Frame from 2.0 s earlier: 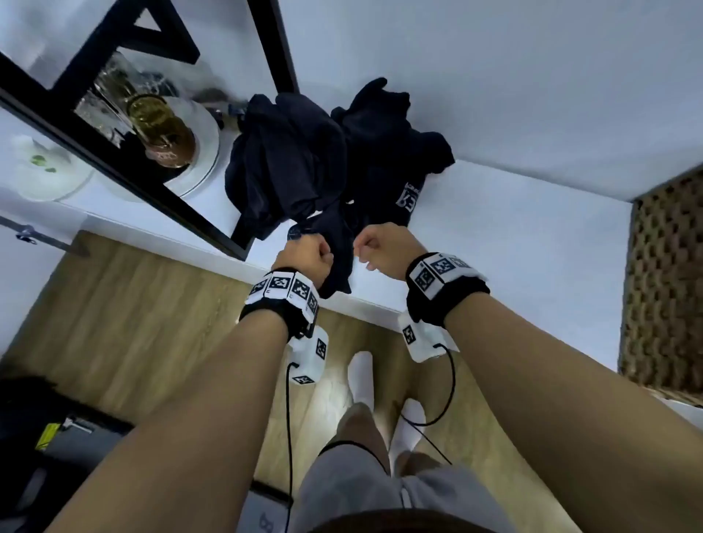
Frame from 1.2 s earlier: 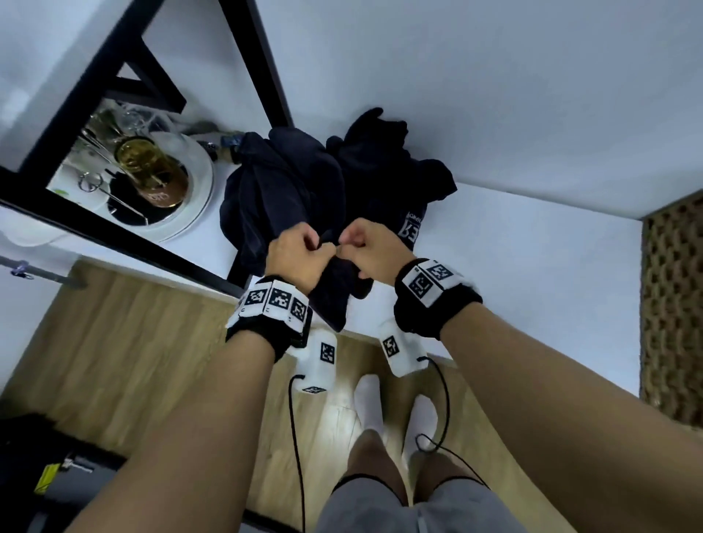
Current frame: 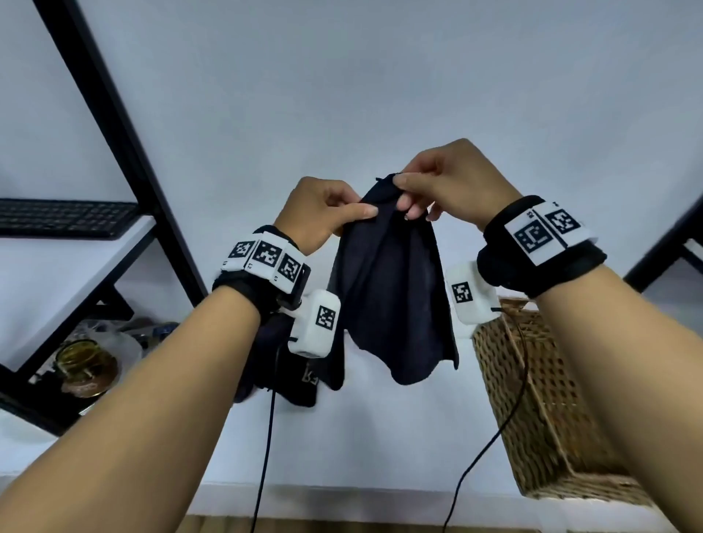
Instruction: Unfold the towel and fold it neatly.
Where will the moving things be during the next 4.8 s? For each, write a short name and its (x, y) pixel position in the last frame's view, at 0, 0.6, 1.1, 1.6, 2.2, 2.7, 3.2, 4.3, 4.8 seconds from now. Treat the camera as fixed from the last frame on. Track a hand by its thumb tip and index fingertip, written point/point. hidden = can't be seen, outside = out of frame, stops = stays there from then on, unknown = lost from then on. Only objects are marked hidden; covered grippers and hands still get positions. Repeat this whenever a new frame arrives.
navy towel with faded logo: (391, 291) (395, 293) (362, 245) (353, 220) (429, 218) (482, 147) (440, 432) (390, 430) (392, 425)
left hand: (372, 209)/(360, 216) (399, 156)/(400, 153) (387, 28)/(382, 32) (254, 50)/(258, 38) (303, 50)/(297, 45) outside (242, 362)/(241, 348) (337, 368)/(336, 368) (349, 365)/(351, 363)
right hand: (398, 178)/(400, 189) (404, 142)/(410, 143) (398, 220)/(394, 213) (494, 123)/(488, 123) (581, 47)/(574, 50) outside (672, 324)/(665, 329) (446, 374)/(444, 375) (445, 374)/(444, 373)

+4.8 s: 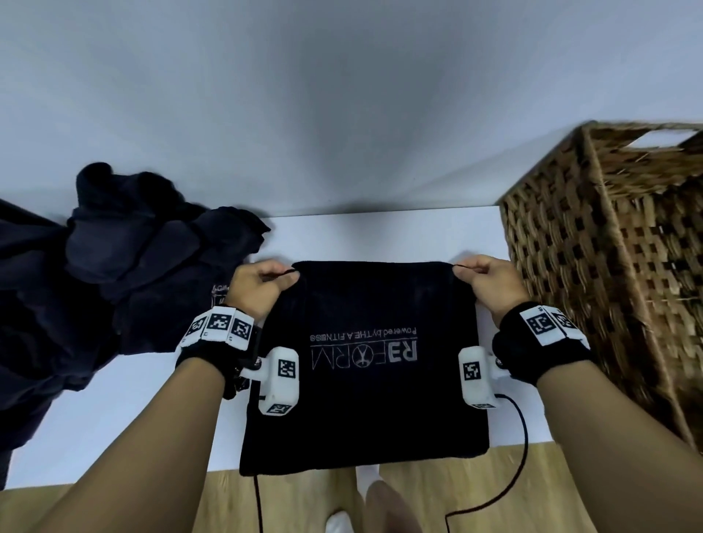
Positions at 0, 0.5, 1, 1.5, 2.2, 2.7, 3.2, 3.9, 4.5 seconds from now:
navy towel with faded logo: (368, 365) (361, 376) outside hidden hidden (423, 417) (395, 350) (374, 305) (375, 302)
left hand: (293, 275)/(293, 276) (237, 274)/(240, 273) unknown
right hand: (454, 271)/(454, 272) (488, 279)/(497, 277) unknown

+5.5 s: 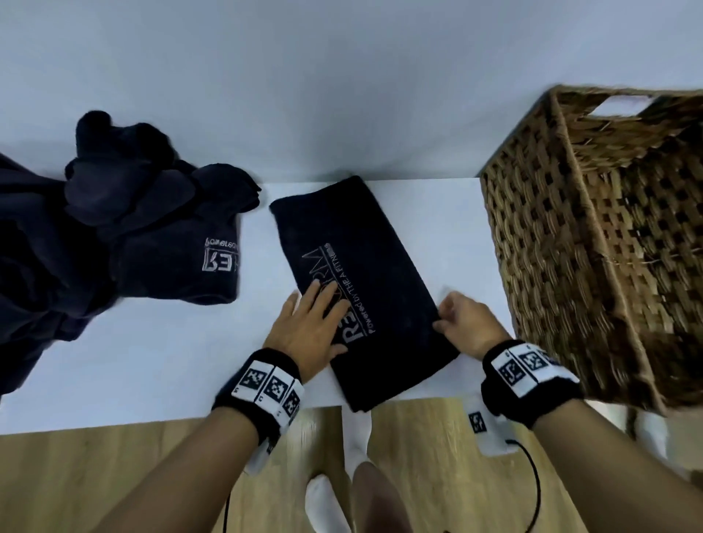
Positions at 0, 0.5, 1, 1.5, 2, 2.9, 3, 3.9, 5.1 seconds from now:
navy towel with faded logo: (362, 288) (360, 306) (352, 310) (349, 247) (354, 242) (438, 205) (434, 216) stops
navy towel with white logo: (170, 196) (170, 196) (170, 196) (170, 196) (170, 196) (170, 196) (170, 196) (170, 196) (127, 176)
navy towel with boxed logo: (181, 262) (181, 262) (181, 262) (181, 262) (181, 262) (181, 262) (181, 262) (181, 262) (119, 267)
left hand: (344, 340)/(343, 297) (336, 411)/(333, 359) (309, 352)/(319, 342) (310, 214)/(310, 222) (325, 245)/(310, 205) (422, 257)/(414, 193) (427, 245)/(410, 197) (181, 260)/(177, 234) (73, 167)/(66, 148)
right hand: (437, 329)/(442, 323) (413, 358)/(404, 345) (415, 349)/(408, 335) (379, 210)/(387, 205) (385, 224)/(389, 217) (451, 221)/(457, 193) (440, 228)/(445, 202) (222, 254)/(213, 239) (90, 143)/(109, 137)

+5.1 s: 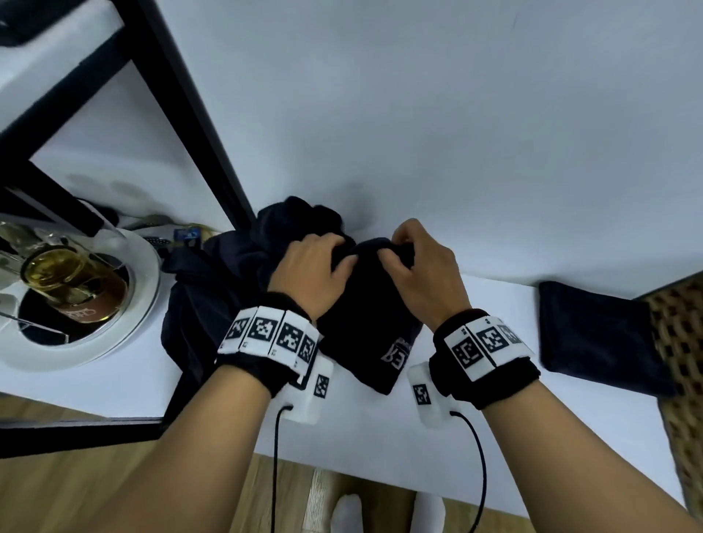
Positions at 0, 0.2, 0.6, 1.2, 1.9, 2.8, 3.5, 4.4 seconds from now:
navy towel with white logo: (371, 264) (401, 235) (493, 216) (487, 396) (456, 385) (515, 258) (564, 95) (584, 176)
navy towel with boxed logo: (373, 341) (387, 375) (456, 463) (379, 346) (267, 221) (242, 254) stops
left hand: (357, 258)/(343, 239) (422, 256)/(397, 207) (525, 113)/(526, 107) (375, 369)/(348, 351) (213, 210)/(194, 180) (610, 58)/(529, 102) unknown
right hand: (384, 249)/(395, 246) (411, 194)/(425, 199) (674, 80)/(618, 53) (539, 328)/(529, 327) (463, 294)/(461, 295) (663, 94)/(660, 91) unknown

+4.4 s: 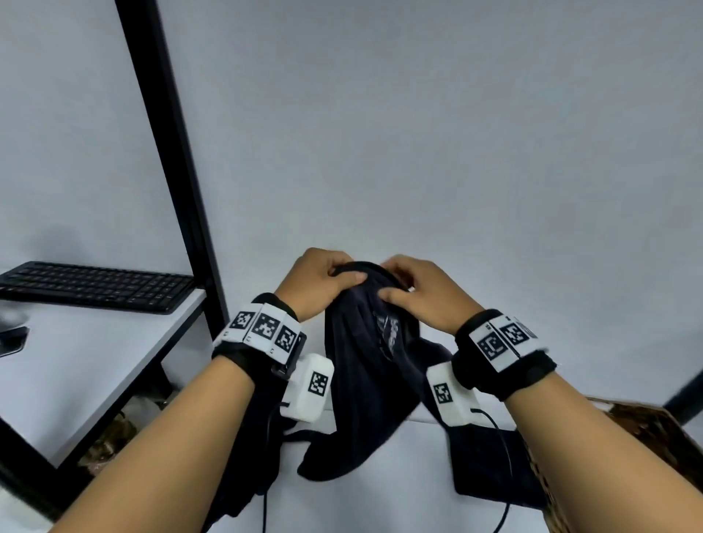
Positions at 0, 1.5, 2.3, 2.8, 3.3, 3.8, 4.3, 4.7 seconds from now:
navy towel with white logo: (368, 368) (343, 344) (401, 253) (403, 398) (367, 522) (367, 522) (367, 522) (367, 515)
left hand: (365, 276)/(361, 281) (269, 209)/(286, 207) (277, 114)/(270, 116) (218, 297)/(206, 305) (292, 431)/(291, 440) (317, 424)/(315, 430) (331, 425)/(329, 426) (327, 417)/(325, 418)
right hand: (379, 293)/(379, 288) (481, 267)/(476, 272) (570, 112)/(562, 107) (629, 286)/(614, 267) (468, 449)/(461, 442) (432, 441)/(431, 442) (430, 447)/(432, 450) (428, 449)/(431, 448)

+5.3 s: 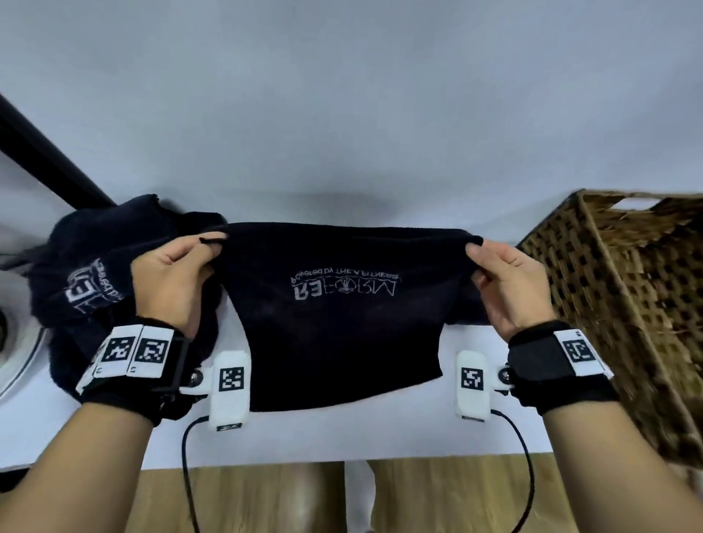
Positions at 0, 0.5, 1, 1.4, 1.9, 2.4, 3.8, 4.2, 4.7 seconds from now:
navy towel with white logo: (343, 310) (342, 243) (371, 331) (329, 322) (345, 260) (344, 205) (352, 364) stops
left hand: (216, 246)/(222, 235) outside unknown
right hand: (472, 247)/(477, 246) (650, 161)/outside unknown

